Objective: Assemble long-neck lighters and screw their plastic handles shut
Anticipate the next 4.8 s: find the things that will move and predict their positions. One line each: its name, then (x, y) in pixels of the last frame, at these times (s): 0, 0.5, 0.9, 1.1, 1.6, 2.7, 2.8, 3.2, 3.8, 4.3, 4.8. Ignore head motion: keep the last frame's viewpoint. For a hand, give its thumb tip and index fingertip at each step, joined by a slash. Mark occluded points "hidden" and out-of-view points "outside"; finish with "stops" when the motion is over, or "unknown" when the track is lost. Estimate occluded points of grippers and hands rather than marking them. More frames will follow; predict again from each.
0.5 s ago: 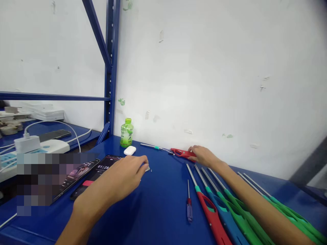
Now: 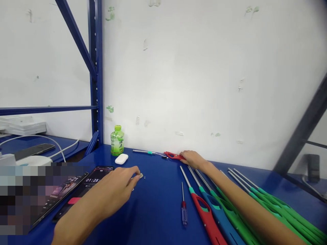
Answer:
red handle half with teal switch: (179, 159) (169, 197) (162, 224) (169, 216) (184, 200) (189, 203) (187, 209) (190, 204) (190, 181) (186, 185) (185, 185)
red handle half with ribbed interior: (176, 156) (160, 188) (153, 208) (160, 201) hidden (179, 193) (175, 197) (177, 193) (164, 189) (159, 201) (159, 204)
small screwdriver with purple handle: (183, 205) (183, 205) (183, 205) (182, 199) (170, 195) (184, 202) stops
red long-neck lighter: (204, 214) (204, 214) (204, 214) (204, 206) (197, 196) (209, 191) (225, 216) stops
blue long-neck lighter: (219, 214) (219, 214) (219, 214) (219, 214) (226, 215) (233, 207) (231, 212) stops
left hand: (139, 173)/(140, 183) (140, 171)/(142, 179) (138, 173)/(140, 181) (139, 175)/(141, 182) (139, 176)/(143, 181) (141, 190)/(149, 175) (142, 201)/(152, 179) (155, 194)/(164, 196) (150, 175)/(154, 174) (127, 204)/(132, 206) (129, 206)/(136, 202)
right hand: (181, 162)/(180, 156) (175, 205)/(170, 196) (164, 232)/(163, 212) (174, 225)/(170, 208) (189, 209)/(185, 197) (197, 212)/(190, 194) (196, 217)/(188, 196) (197, 212)/(190, 192) (194, 186)/(188, 178) (183, 170)/(181, 166) unknown

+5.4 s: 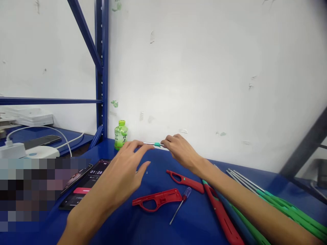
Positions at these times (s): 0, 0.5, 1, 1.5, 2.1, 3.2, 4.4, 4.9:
red handle half with ribbed interior: (159, 199) (159, 199) (159, 199) (159, 199) (159, 199) (166, 214) (166, 216) (168, 218)
metal lighter neck with teal collar and wires: (157, 144) (159, 164) (159, 162) (160, 161) (148, 159) (133, 231) (137, 228) (141, 226)
left hand: (148, 160)/(154, 149) (156, 165)/(161, 159) (159, 164)/(159, 156) (157, 163)/(157, 155) (152, 160)/(152, 153) (136, 227)/(143, 218) (134, 230)/(142, 226) (134, 230)/(141, 223)
right hand: (170, 146)/(164, 147) (176, 161)/(163, 159) (165, 166)/(163, 150) (188, 148)/(178, 147) (190, 203)/(188, 211) outside/(175, 224) (159, 206)/(160, 205) (164, 214)/(163, 213)

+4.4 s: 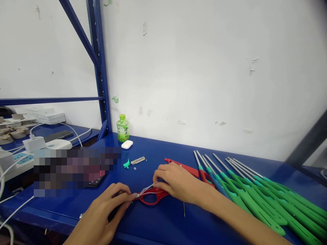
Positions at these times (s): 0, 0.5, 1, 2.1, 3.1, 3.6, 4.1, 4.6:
small teal plastic trigger: (127, 164) (127, 164) (127, 164) (124, 170) (144, 188) (145, 189) (147, 189) (148, 188)
left hand: (131, 202)/(139, 200) (132, 202)/(138, 198) (133, 202)/(137, 192) (126, 169)/(127, 168) (145, 192)/(146, 186) (146, 191)/(148, 187) (146, 191)/(148, 188) (143, 189)/(148, 185)
right hand: (154, 185)/(155, 185) (156, 190)/(156, 190) (158, 189)/(154, 188) (157, 194)/(153, 192) (157, 187)/(151, 184) (159, 183)/(150, 183) (154, 190)/(155, 187) (156, 188)/(160, 185)

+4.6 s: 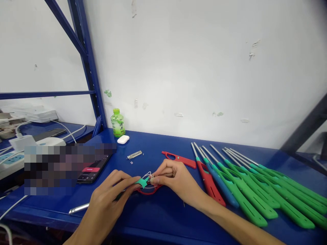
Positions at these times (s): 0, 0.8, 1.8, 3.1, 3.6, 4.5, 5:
metal lighter neck with teal collar and wires: (119, 195) (84, 210) (82, 209) (121, 198) (122, 199) (122, 199) (84, 209)
left hand: (138, 183)/(144, 178) (138, 186)/(145, 182) (138, 186)/(146, 183) (138, 186)/(146, 181) (140, 187)/(146, 184) (140, 186)/(140, 189) (140, 184)/(143, 188)
right hand: (151, 182)/(156, 178) (153, 192)/(158, 181) (153, 192)/(156, 183) (154, 190)/(155, 181) (155, 191)/(157, 181) (153, 186)/(154, 176) (153, 187)/(155, 178)

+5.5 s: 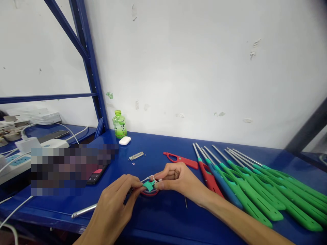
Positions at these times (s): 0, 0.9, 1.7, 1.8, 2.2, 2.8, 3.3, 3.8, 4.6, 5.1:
red handle half with ribbed interior: (156, 192) (156, 192) (156, 192) (156, 192) (156, 192) (156, 192) (156, 192) (156, 192) (163, 186) (164, 186)
metal lighter neck with teal collar and wires: (86, 210) (88, 209) (90, 207) (91, 207) (91, 207) (125, 194) (124, 194) (120, 200) (99, 205) (99, 205)
small teal plastic trigger: (149, 185) (149, 182) (152, 180) (153, 180) (152, 183) (152, 183) (153, 184) (154, 184) stops
left hand: (141, 186)/(142, 189) (144, 189)/(145, 176) (142, 184)/(146, 179) (143, 182)/(145, 179) (142, 181)/(146, 179) (136, 189)/(140, 188) (138, 188)/(141, 190) (136, 187)/(144, 190) (148, 188)/(155, 181) (152, 184)/(155, 186)
right hand: (156, 190)/(158, 182) (153, 192)/(160, 177) (155, 184)/(161, 174) (154, 185)/(161, 174) (152, 186)/(161, 177) (152, 187)/(160, 179) (153, 186)/(161, 184) (154, 184)/(162, 187) (160, 181)/(163, 188) (161, 181)/(162, 183)

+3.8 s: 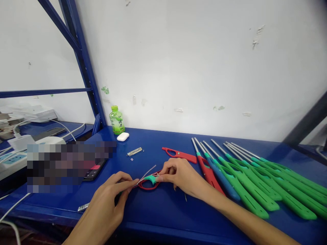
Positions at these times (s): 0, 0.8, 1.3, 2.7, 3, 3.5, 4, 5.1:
metal lighter neck with teal collar and wires: (118, 195) (96, 201) (97, 200) stops
left hand: (134, 182)/(142, 185) (146, 183)/(153, 176) (150, 179)/(153, 181) (152, 180)/(156, 177) (151, 179)/(154, 178) (150, 178)/(157, 176) (151, 177)/(157, 177) (153, 181)/(157, 180)
right hand: (152, 179)/(161, 182) (158, 176)/(161, 182) (159, 176)/(161, 178) (160, 178)/(162, 180) (159, 175)/(161, 177) (161, 175)/(161, 178) (161, 176)/(162, 179) (164, 178)/(165, 182)

